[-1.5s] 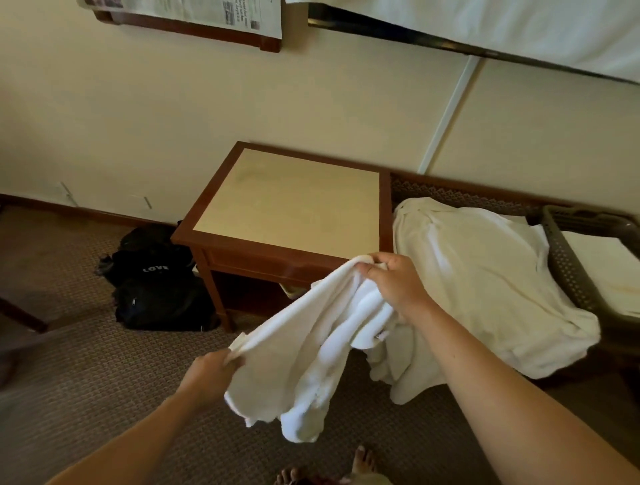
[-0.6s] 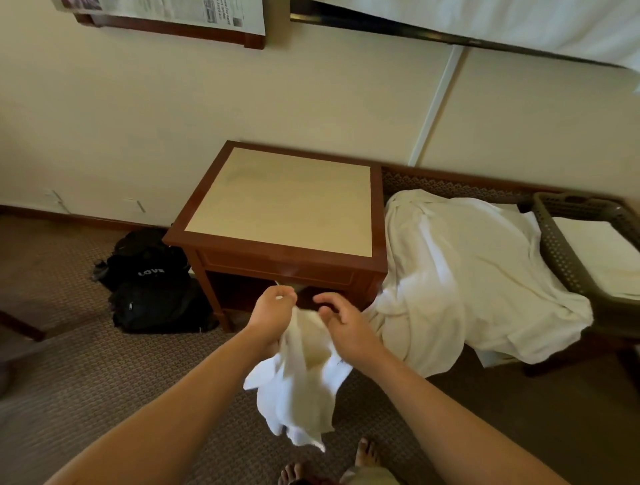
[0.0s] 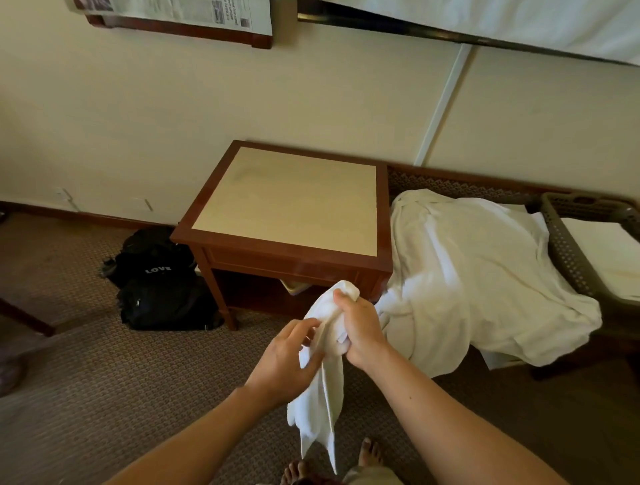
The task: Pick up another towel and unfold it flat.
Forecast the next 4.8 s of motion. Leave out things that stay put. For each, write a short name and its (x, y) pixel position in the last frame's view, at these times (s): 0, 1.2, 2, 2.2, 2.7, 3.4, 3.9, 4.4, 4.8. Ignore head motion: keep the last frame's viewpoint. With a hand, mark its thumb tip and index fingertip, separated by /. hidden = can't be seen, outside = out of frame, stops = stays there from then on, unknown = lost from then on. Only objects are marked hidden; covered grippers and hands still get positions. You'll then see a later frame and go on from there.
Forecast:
white towel: (323, 375) (315, 376) (318, 371) (331, 361) (338, 353) (326, 345) (319, 330) (318, 305) (304, 318)
left hand: (323, 351)/(321, 324) (319, 321)/(321, 318) (330, 323)/(330, 330) (324, 342)/(310, 358) (316, 323)/(324, 319) (276, 328)/(280, 338) (246, 307)/(258, 302) (233, 282)/(246, 277) (231, 251)/(242, 247)
right hand: (335, 292)/(330, 298) (331, 316)/(340, 306) (341, 303)/(333, 304) (350, 291)/(343, 293) (341, 288)/(332, 290) (365, 263)/(354, 261) (412, 254)/(404, 239) (425, 267)/(416, 259) (399, 295)/(390, 288)

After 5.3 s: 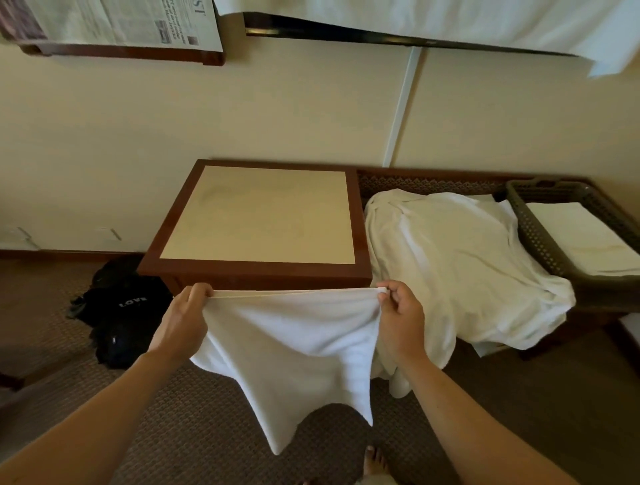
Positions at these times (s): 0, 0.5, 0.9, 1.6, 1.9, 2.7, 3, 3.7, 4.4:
white towel: (293, 350) (286, 326) (302, 266) (312, 209) (313, 212) (306, 190) (289, 195) (277, 205) (281, 208)
left hand: (195, 307)/(212, 295) (207, 289)/(222, 277) (232, 223)/(243, 216) (275, 155)/(281, 155) (278, 162)/(280, 163) (242, 169)/(241, 170) (222, 158)/(221, 156) (214, 169)/(208, 169) (209, 163)/(196, 167)
right hand: (384, 292)/(377, 284) (382, 292)/(376, 284) (385, 227)/(382, 217) (371, 163)/(371, 163) (367, 164)/(367, 165) (272, 178)/(276, 168) stops

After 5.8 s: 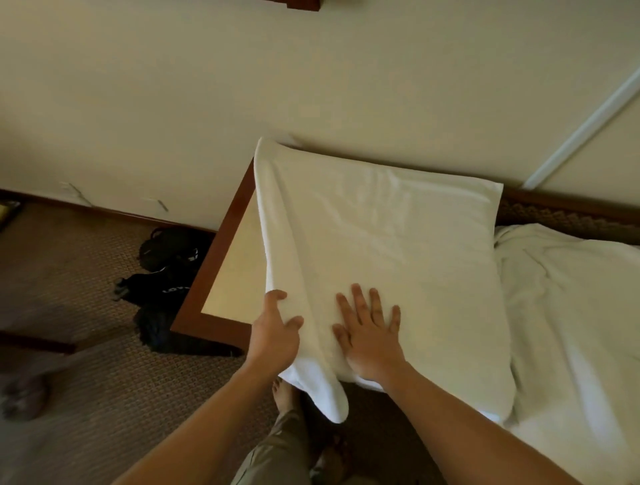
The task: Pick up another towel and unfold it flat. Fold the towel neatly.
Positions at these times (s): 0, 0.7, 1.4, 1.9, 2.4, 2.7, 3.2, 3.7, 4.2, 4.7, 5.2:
white towel: (385, 275) (355, 282) (367, 285) (361, 285) (365, 284) (362, 285) (356, 281) (356, 281) (351, 269) (355, 271) (357, 275)
left hand: (294, 312)/(285, 292) (278, 317)/(274, 289) (244, 327)/(219, 278) (275, 337)/(274, 303) (256, 323)/(207, 287) (247, 330)/(216, 289) (203, 323)/(199, 282) (225, 312)/(204, 288) (243, 328)/(229, 300) (359, 353)/(355, 318) (315, 340)/(301, 307)
right hand: (338, 322)/(343, 291) (296, 335)/(297, 303) (289, 337)/(293, 302) (288, 337)/(292, 302) (288, 336)/(293, 301) (288, 336)/(293, 301) (289, 334)/(293, 300) (295, 338)/(298, 303) (436, 362)/(454, 336) (400, 365)/(408, 335) (407, 366)/(422, 337)

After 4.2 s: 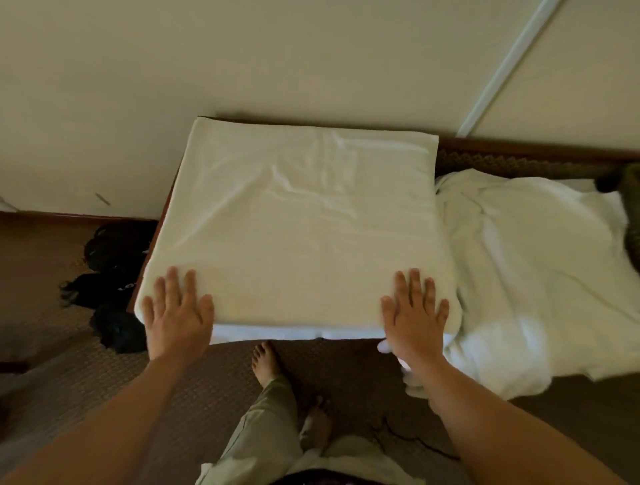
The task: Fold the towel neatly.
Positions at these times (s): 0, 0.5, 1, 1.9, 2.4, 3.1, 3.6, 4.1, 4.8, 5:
white towel: (305, 225) (309, 226) (311, 229) (313, 225) (309, 226) (298, 202) (305, 201) (319, 190) (322, 202) (315, 203)
left hand: (204, 297)/(186, 274) (321, 302)/(314, 271) (278, 296)/(261, 268) (295, 274)/(291, 247) (259, 215)/(247, 195) (246, 133)/(233, 117) (289, 135)/(279, 121) (405, 156)/(399, 140) (347, 142)/(340, 124) (292, 135)/(284, 118)
right hand: (392, 298)/(406, 274) (360, 306)/(365, 279) (366, 306)/(378, 279) (299, 281)/(297, 259) (337, 218)/(346, 201) (335, 142)/(344, 129) (428, 142)/(440, 149) (449, 132)/(446, 140) (404, 140)/(413, 128) (378, 142)/(393, 132)

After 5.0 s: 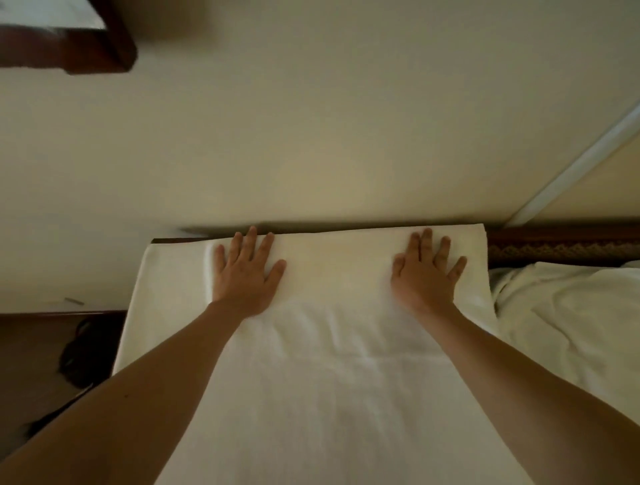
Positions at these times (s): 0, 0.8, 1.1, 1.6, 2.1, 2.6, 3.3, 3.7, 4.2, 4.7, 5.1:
white towel: (320, 360) (263, 418) (241, 448) outside (316, 440) (378, 382) (362, 352) stops
left hand: (280, 261)/(268, 231) (146, 288)/(135, 282) (113, 276)/(114, 279) (76, 245)/(82, 244) (337, 237)/(334, 223) (372, 264)/(368, 246) (293, 245)/(279, 245) (279, 247)/(260, 242) (263, 260)/(258, 274) (252, 278)/(253, 285) (327, 277)/(314, 252)
right hand: (402, 256)/(420, 234) (80, 382)/(133, 385) (69, 398)/(82, 411) (49, 392)/(41, 418) (393, 357)/(375, 380) (461, 306)/(459, 308) (435, 242)/(444, 262) (432, 238)/(441, 250) (434, 239)/(441, 255) (438, 255)/(444, 270) (394, 267)/(396, 242)

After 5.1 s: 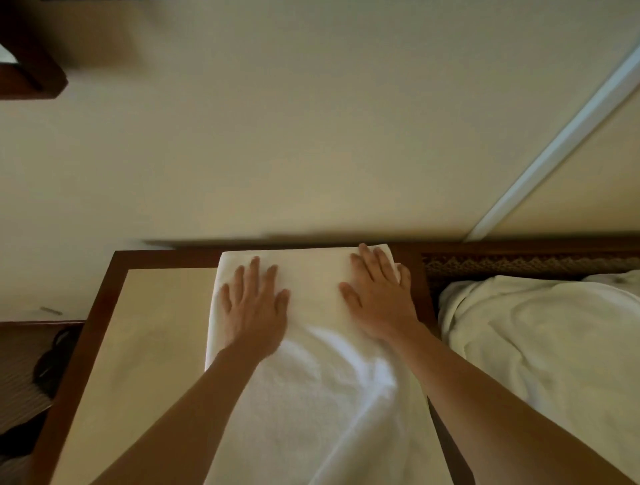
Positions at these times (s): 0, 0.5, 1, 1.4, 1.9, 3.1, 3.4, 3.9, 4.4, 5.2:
white towel: (312, 370) (314, 385) (315, 409) (314, 435) (306, 431) outside outside outside outside outside
left hand: (282, 291)/(272, 266) (291, 318)/(276, 289) (230, 353)/(208, 329) (214, 407)/(212, 434) (211, 370)/(202, 377) outside outside outside outside outside
right hand: (348, 281)/(354, 256) (337, 299)/(346, 266) (394, 305)/(411, 284) (403, 364)/(415, 379) (400, 359)/(409, 370) outside outside outside outside outside

